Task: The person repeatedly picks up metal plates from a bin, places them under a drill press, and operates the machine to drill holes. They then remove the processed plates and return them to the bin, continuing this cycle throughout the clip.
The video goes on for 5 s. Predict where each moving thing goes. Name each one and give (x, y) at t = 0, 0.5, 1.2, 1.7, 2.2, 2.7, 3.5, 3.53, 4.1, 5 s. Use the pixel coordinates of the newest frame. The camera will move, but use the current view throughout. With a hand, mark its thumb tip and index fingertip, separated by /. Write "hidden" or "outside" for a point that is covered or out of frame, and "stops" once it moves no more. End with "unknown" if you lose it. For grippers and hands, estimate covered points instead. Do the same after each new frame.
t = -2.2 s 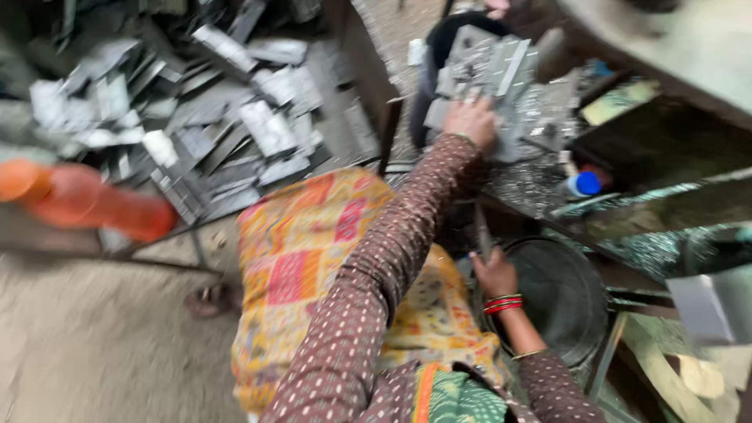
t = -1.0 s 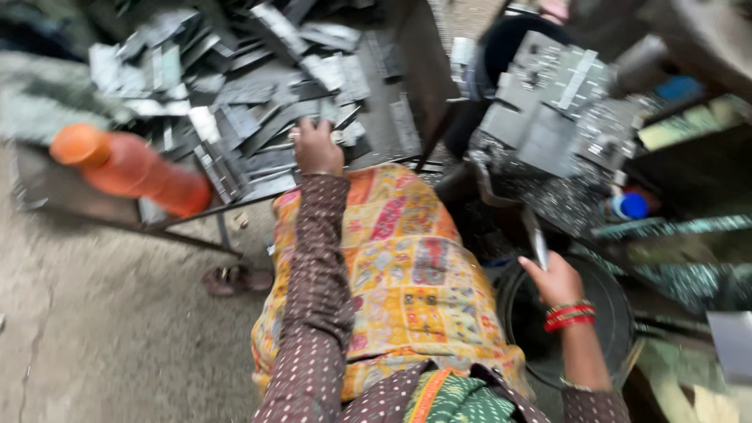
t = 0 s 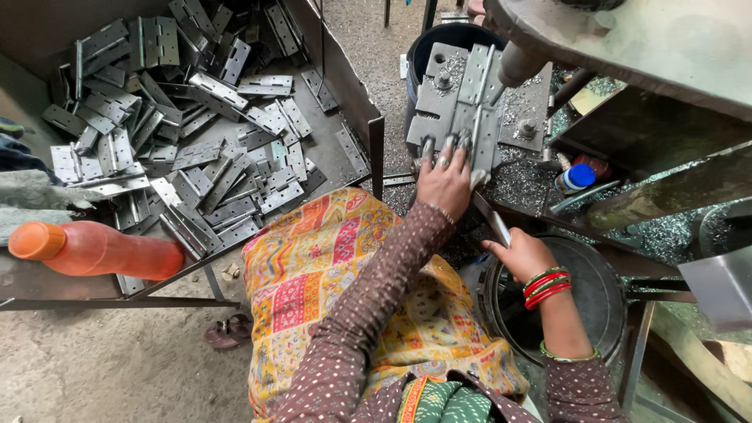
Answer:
metal drill press lever: (496, 222) (482, 239) (492, 227) (491, 228) (490, 228) (489, 226) (489, 225) (489, 227) (485, 237) (492, 227)
steel hinge plate: (482, 75) (487, 60) hidden hidden hidden hidden hidden hidden hidden hidden
steel hinge plate: (474, 134) (476, 120) (475, 107) (483, 92) (483, 79) (479, 109) (469, 128) (463, 130) (477, 123) (476, 108)
left hand: (472, 172)/(463, 155) (466, 159)/(464, 145) (468, 147)/(466, 139) (474, 136)/(469, 131) (471, 120)/(470, 120) (471, 159)/(468, 157) (461, 148)/(456, 135) (462, 152)/(453, 138) (473, 151)/(467, 138) (468, 137)/(467, 127)
right hand: (485, 242)/(509, 251) (472, 261)/(493, 260) (486, 257)/(505, 259) (487, 256)/(509, 260) (484, 257)/(506, 260) (483, 252)/(506, 254) (482, 250)/(502, 254) (482, 250)/(502, 254) (474, 259)/(495, 261) (489, 254)/(508, 255)

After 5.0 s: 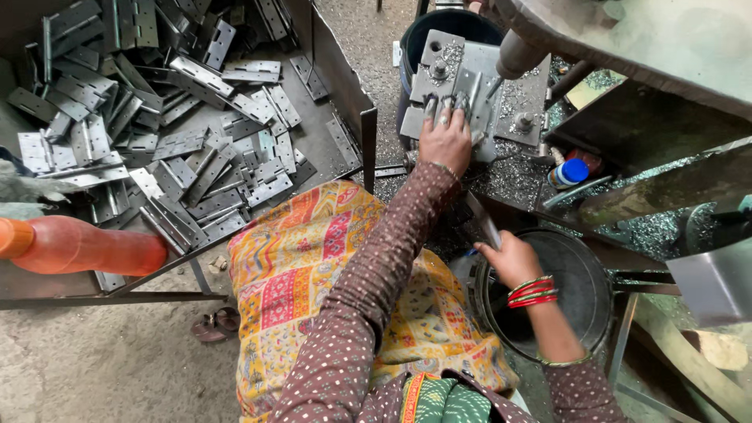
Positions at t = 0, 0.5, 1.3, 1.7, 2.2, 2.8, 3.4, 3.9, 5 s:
metal drill press lever: (484, 221) (486, 217) (479, 230) (481, 227) (502, 219) (499, 219) (484, 217) stops
steel hinge plate: (472, 100) (478, 85) (479, 69) (483, 62) (480, 68) (480, 68) (480, 68) (480, 68) (481, 59)
steel hinge plate: hidden hidden hidden hidden (286, 160) (286, 164) (399, 112) (461, 132) (473, 119)
left hand: (462, 129)/(462, 118) (466, 127)/(467, 119) (469, 106)/(469, 108) (483, 121)/(480, 114) (301, 158)/(289, 142) (311, 171)/(305, 160) (356, 87)/(349, 75) (441, 180)/(432, 156) (466, 146)/(461, 132)
right hand: (481, 248)/(499, 249) (481, 249)/(499, 251) (470, 251)/(485, 253) (473, 247)/(492, 250) (500, 241)/(519, 252) (494, 237)/(515, 248) (479, 240)/(497, 250) (475, 240)/(497, 244) (478, 246)/(498, 245)

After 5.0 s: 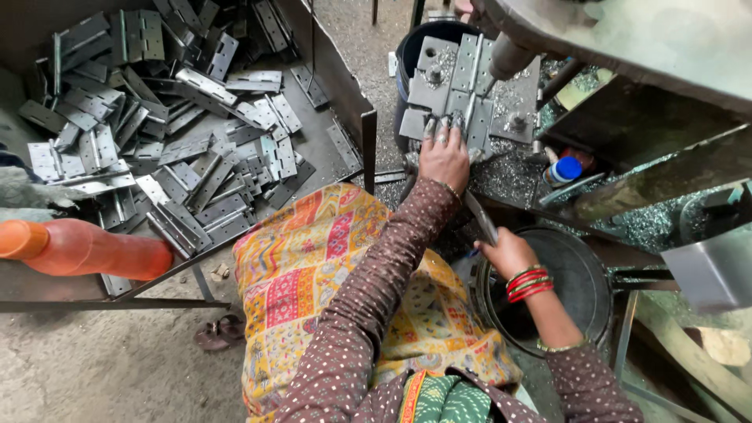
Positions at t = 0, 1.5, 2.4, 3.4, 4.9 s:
metal drill press lever: (482, 219) (493, 211) (475, 235) (471, 233) (482, 218)
steel hinge plate: (468, 120) (465, 125) (468, 101) (473, 70) (468, 120)
left hand: (462, 147)/(457, 134) (490, 253)/(501, 221) (460, 132)/(460, 130) (461, 111)/(461, 109) (463, 149)/(458, 137)
right hand: (477, 246)/(497, 245) (518, 227)/(513, 217) (467, 254)/(486, 253) (463, 253)/(481, 254) (478, 242)/(496, 246)

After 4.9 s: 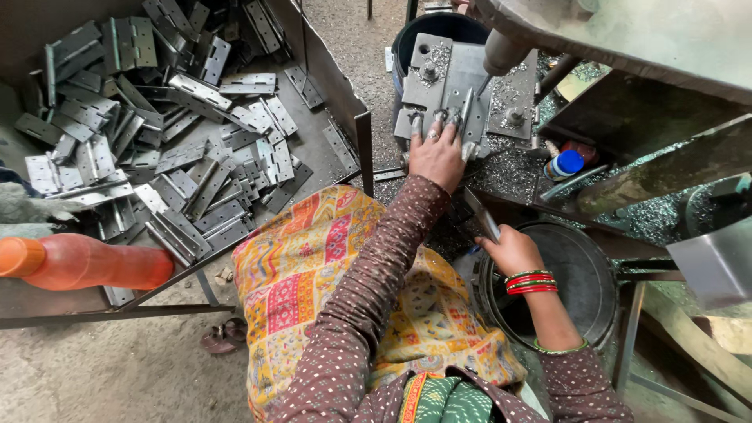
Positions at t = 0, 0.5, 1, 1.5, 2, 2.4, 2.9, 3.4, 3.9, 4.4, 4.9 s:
metal drill press lever: (483, 216) (482, 221) (481, 220) (484, 216) (479, 221) (495, 217) (496, 218) (484, 216) (482, 211) (473, 230) (473, 228)
steel hinge plate: (465, 118) (463, 112) (465, 99) (468, 79) (468, 67) (468, 67) (468, 67) (468, 67) (468, 67) (468, 56) hidden
steel hinge plate: hidden hidden hidden hidden hidden (276, 162) (288, 170) (364, 144) (461, 130) (462, 114) (464, 95)
left hand: (462, 146)/(455, 134) (452, 144)/(450, 134) (456, 132)/(457, 130) (458, 133)/(458, 130) (445, 141)/(446, 123) (293, 171)/(282, 157) (288, 156)/(277, 145) (328, 163)/(326, 147) (452, 170)/(443, 147) (449, 149)/(447, 140) (457, 133)/(452, 129)
right hand: (480, 239)/(498, 243) (480, 244)/(498, 245) (479, 244)/(499, 247) (479, 241)/(503, 245) (475, 246)/(492, 253) (498, 235)/(521, 248) (499, 236)/(521, 250) (479, 236)/(499, 246) (473, 235)/(499, 237) (467, 251)/(487, 251) (467, 247)/(488, 245)

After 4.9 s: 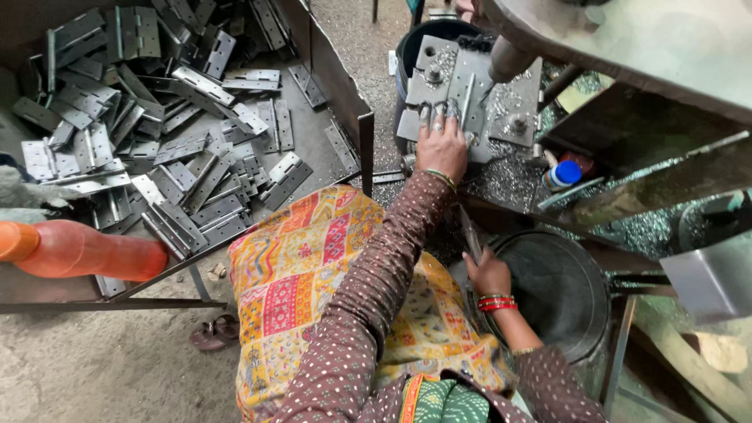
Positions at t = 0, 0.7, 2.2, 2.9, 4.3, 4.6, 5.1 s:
metal drill press lever: (470, 234) (479, 222) (477, 220) (482, 220) (488, 222) (484, 219) (478, 230)
steel hinge plate: (466, 101) (471, 83) (431, 117) (467, 120) (453, 93) (468, 123) (470, 105)
left hand: (458, 138)/(454, 134) (460, 129)/(459, 130) (466, 128)/(463, 108) (463, 156)/(459, 142) (439, 100)/(437, 81) (463, 154)/(458, 145) (465, 137)/(460, 132)
right hand: (463, 252)/(484, 252) (476, 248)/(496, 252) (472, 244)/(492, 249) (475, 243)/(495, 252) (479, 240)/(501, 248) (478, 243)/(498, 251) (472, 251)/(491, 255)

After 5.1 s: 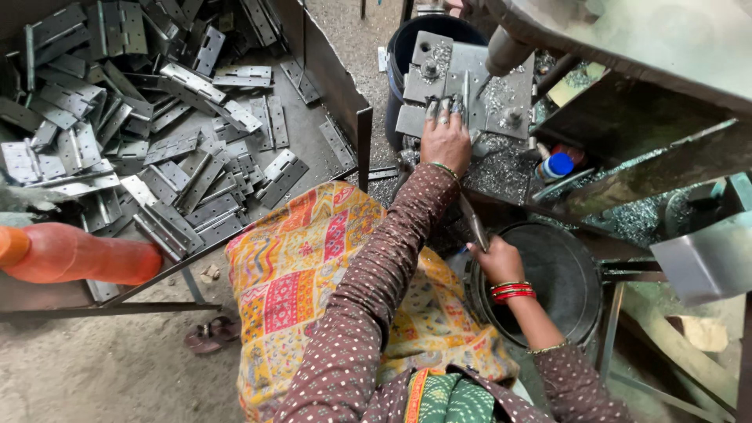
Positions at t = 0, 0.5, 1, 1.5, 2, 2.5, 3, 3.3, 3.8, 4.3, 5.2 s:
metal drill press lever: (474, 223) (471, 222) (468, 227) (470, 221) (472, 225) (497, 212) (504, 214) (497, 212) (478, 213) (481, 209) (468, 227)
steel hinge plate: (465, 100) (464, 99) (461, 98) (466, 83) (467, 68) (468, 67) (468, 67) (468, 67) (468, 67) (469, 60) (472, 42)
steel hinge plate: hidden hidden hidden hidden hidden hidden (232, 172) (245, 177) (449, 127) (463, 116) (462, 99)
left hand: (460, 132)/(455, 127) (456, 134)/(452, 131) (462, 125)/(445, 124) (460, 116)/(452, 117) (462, 108)/(454, 106) (327, 147)/(312, 132) (255, 164)/(249, 159) (259, 165)/(260, 163) (437, 159)/(464, 143) (459, 148)/(453, 146) (450, 133)/(448, 129)
right hand: (469, 245)/(487, 247) (465, 246)/(484, 249) (463, 242)/(479, 243) (466, 244)/(485, 250) (466, 243)/(482, 250) (490, 236)/(509, 247) (496, 236)/(515, 247) (489, 235)/(507, 246) (475, 238)/(492, 248) (478, 233)/(498, 242) (461, 246)/(478, 247)

